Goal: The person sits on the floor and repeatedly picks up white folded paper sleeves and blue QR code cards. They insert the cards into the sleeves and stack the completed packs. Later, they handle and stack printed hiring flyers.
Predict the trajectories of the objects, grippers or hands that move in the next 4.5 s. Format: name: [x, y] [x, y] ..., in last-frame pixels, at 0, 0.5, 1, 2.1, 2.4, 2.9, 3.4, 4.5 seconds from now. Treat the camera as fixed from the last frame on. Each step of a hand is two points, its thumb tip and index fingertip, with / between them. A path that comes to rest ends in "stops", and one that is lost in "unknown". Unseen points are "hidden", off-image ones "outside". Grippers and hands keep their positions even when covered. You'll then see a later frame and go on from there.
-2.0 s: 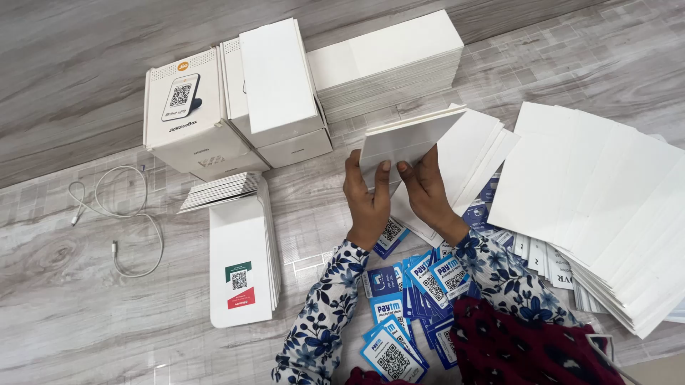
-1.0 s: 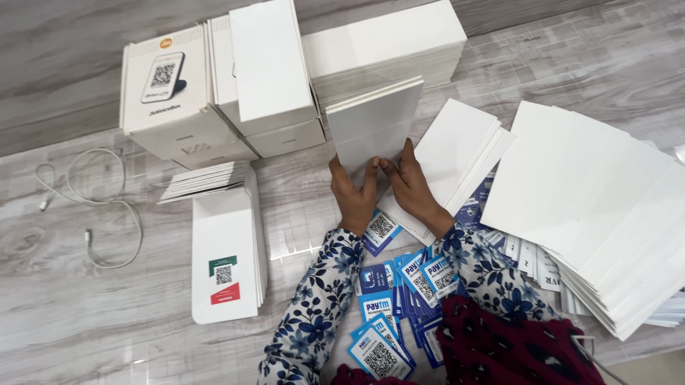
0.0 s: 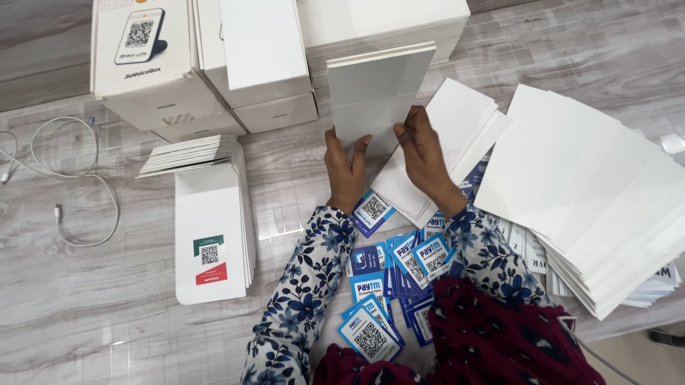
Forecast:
bundle of long white sleeves: [375, 96] [427, 35] [373, 11] [372, 7] [377, 7] [375, 5] [383, 11] [383, 11]
bundle of long white sleeves: [454, 137] [454, 137] [454, 137] [454, 137] [454, 137] [454, 137] [436, 156] [408, 157]
left hand: [367, 137]/[348, 126] [379, 143]/[367, 133] [379, 142]/[374, 135] [376, 146]/[372, 137] [378, 145]/[374, 135] [383, 145]/[378, 132] [381, 150]/[382, 134] [396, 159]/[386, 149]
right hand: [397, 125]/[395, 114] [467, 52]/[462, 35] [393, 42]/[378, 26] [455, 26]/[475, 5] [460, 21]/[469, 18] [461, 19]/[467, 21] [451, 116]/[477, 90] [463, 122]/[465, 110]

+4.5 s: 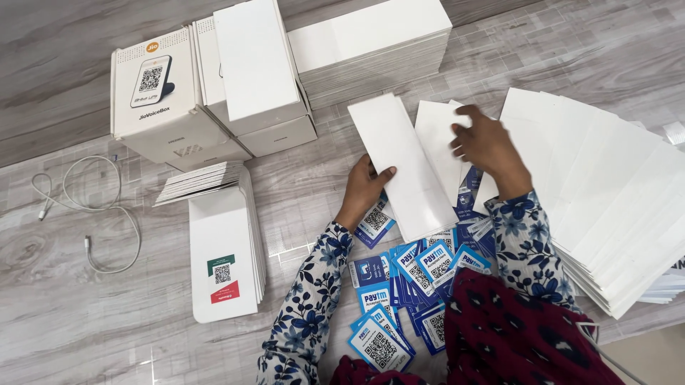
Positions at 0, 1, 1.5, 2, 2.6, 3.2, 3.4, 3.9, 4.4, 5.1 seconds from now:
bundle of long white sleeves: [401, 166] [379, 130] [362, 123] [365, 126] [362, 123] [357, 122] [355, 123] [396, 98] [387, 24] [357, 28]
left hand: [394, 169]/[384, 160] [366, 143]/[362, 131] [354, 139]/[341, 125] [359, 142]/[348, 127] [356, 149]/[343, 137] [349, 147]/[339, 134] [347, 148]/[335, 134] [332, 154]/[319, 131] [352, 147]/[351, 140] [357, 146]/[353, 135]
right hand: [454, 128]/[456, 116] [428, 140]/[420, 110] [389, 134]/[390, 120] [379, 147]/[387, 111] [374, 151]/[381, 120] [383, 148]/[376, 141] [380, 149]/[373, 141] [419, 132]/[417, 134] [458, 29]/[434, 19] [374, 47]/[361, 31]

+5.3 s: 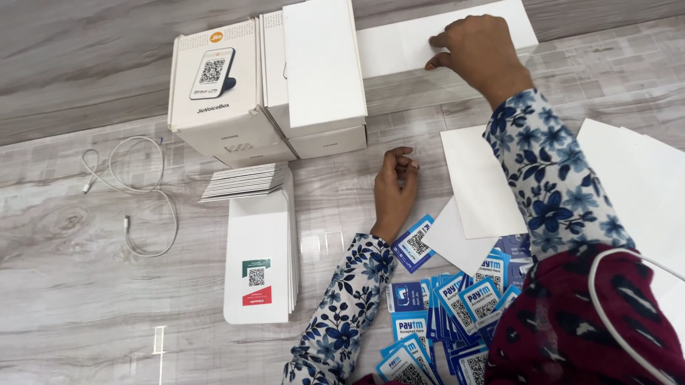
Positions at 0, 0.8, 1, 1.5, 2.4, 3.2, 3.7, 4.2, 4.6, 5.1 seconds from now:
short white sleeve: [482, 182] [482, 182] [482, 182] [482, 182] [472, 182] [343, 71] [324, 62] stops
bundle of long white sleeves: [456, 237] [456, 237] [456, 237] [456, 237] [456, 237] [456, 237] [456, 237] [456, 237] [499, 205] [508, 175]
left hand: [414, 164]/[411, 152] [413, 163]/[409, 151] [413, 164]/[410, 152] [411, 166]/[408, 155] [450, 205]/[447, 175] [441, 195]/[441, 168] [437, 195]/[433, 168] [456, 199]/[443, 167] [482, 243]/[458, 192] [469, 198]/[445, 167]
right hand: [431, 68]/[437, 45] [512, 58]/[537, 39] [509, 53]/[537, 40] [515, 100]/[544, 75] [477, 214]/[506, 165] [376, 86]/[379, 62] [352, 76]/[362, 57] [476, 141]/[485, 128] [551, 188]/[606, 151] [560, 169]/[588, 134]

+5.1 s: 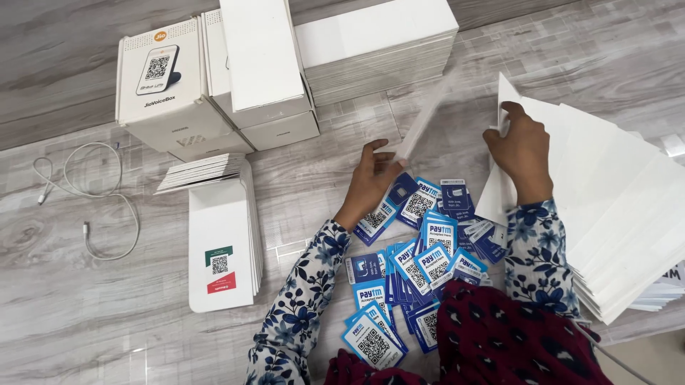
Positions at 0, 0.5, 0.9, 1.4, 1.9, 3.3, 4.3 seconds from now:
bundle of long white sleeves: [420, 126] [404, 148] [402, 149] [403, 149] [402, 161] [397, 130] [374, 108]
left hand: [405, 163]/[387, 140] [406, 163]/[410, 151] [407, 170]/[404, 149] [407, 172]/[408, 147] [409, 169]/[414, 161] [419, 216]/[413, 135] [394, 187]/[374, 127]
right hand: [486, 134]/[506, 101] [412, 157]/[405, 121] [480, 149]/[520, 112] [445, 140]/[472, 90] [406, 149]/[418, 117] [392, 205]/[433, 94] [366, 187]/[377, 106]

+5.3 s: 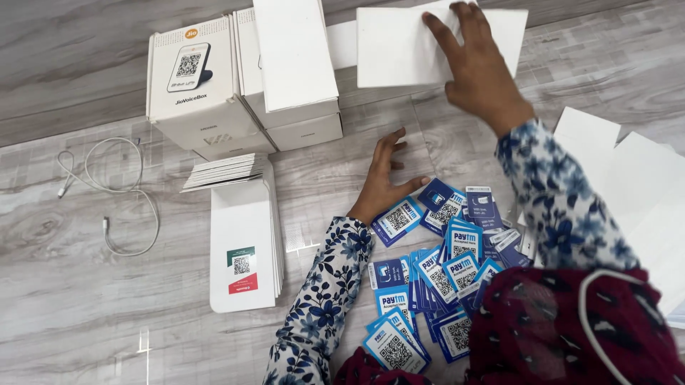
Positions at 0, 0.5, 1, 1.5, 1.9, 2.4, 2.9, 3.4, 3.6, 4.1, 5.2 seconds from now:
bundle of long white sleeves: [439, 48] [411, 36] [407, 29] [411, 31] [414, 30] [407, 38] stops
bundle of long white sleeves: [583, 144] [583, 144] [583, 144] [583, 144] [583, 144] [583, 144] [573, 172] [571, 178] [565, 159] [450, 167] [451, 180]
fanned pile of white sleeves: [648, 209] [648, 209] [648, 209] [648, 209] [648, 209] [648, 209] [648, 209] [648, 209] [648, 209] [648, 209] [593, 214]
left hand: [428, 182]/[403, 130] [425, 174]/[410, 132] [421, 172]/[406, 132] [416, 166]/[405, 133] [416, 166]/[406, 133] [409, 162]/[401, 131] [406, 160]/[398, 132] [408, 165]/[404, 143] [416, 165]/[413, 145] [396, 161]/[417, 146] [405, 164]/[417, 148]
right hand: [458, 75]/[427, 15] [432, 47]/[391, 22] [402, 56]/[401, 27] [420, 88]/[408, 60] [421, 90]/[407, 58] [414, 126]/[420, 91] [532, 157]/[576, 132] [529, 168]/[611, 121] [512, 146]/[582, 100] [512, 139]/[554, 111] [478, 137]/[528, 114]

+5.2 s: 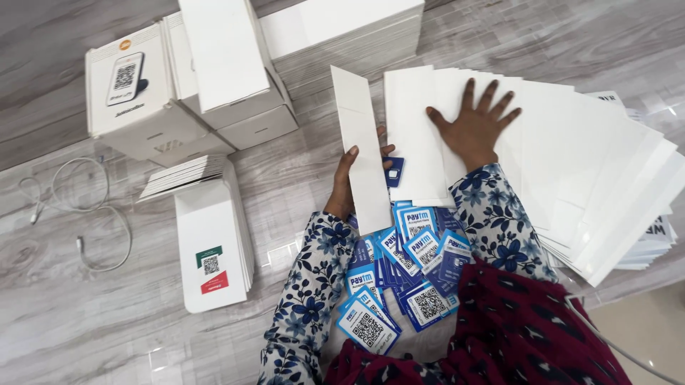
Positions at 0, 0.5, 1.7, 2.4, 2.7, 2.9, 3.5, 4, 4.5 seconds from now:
bundle of long white sleeves: [362, 150] [335, 146] [319, 129] [317, 135] [317, 136] [317, 136] [319, 124] [314, 110] [322, 117]
fanned pile of white sleeves: [541, 166] [514, 160] [540, 166] stops
small batch of white sleeves: hidden hidden [401, 114] [401, 114] [416, 125] [416, 125] [296, 53] [261, 87] [265, 115]
left hand: [357, 146]/[372, 129] [329, 145]/[344, 119] [308, 147]/[332, 100] [331, 128]/[310, 100] [329, 126]/[308, 103] [329, 125]/[309, 103] [346, 136]/[314, 93] [356, 163]/[313, 93] [356, 185]/[321, 99]
right hand: [430, 110]/[476, 80] [370, 153]/[406, 98] [427, 89]/[504, 23] [397, 143]/[430, 90] [413, 139]/[439, 87] [416, 140]/[439, 86] [382, 110]/[443, 42] [350, 173]/[363, 81] [349, 192]/[340, 104]

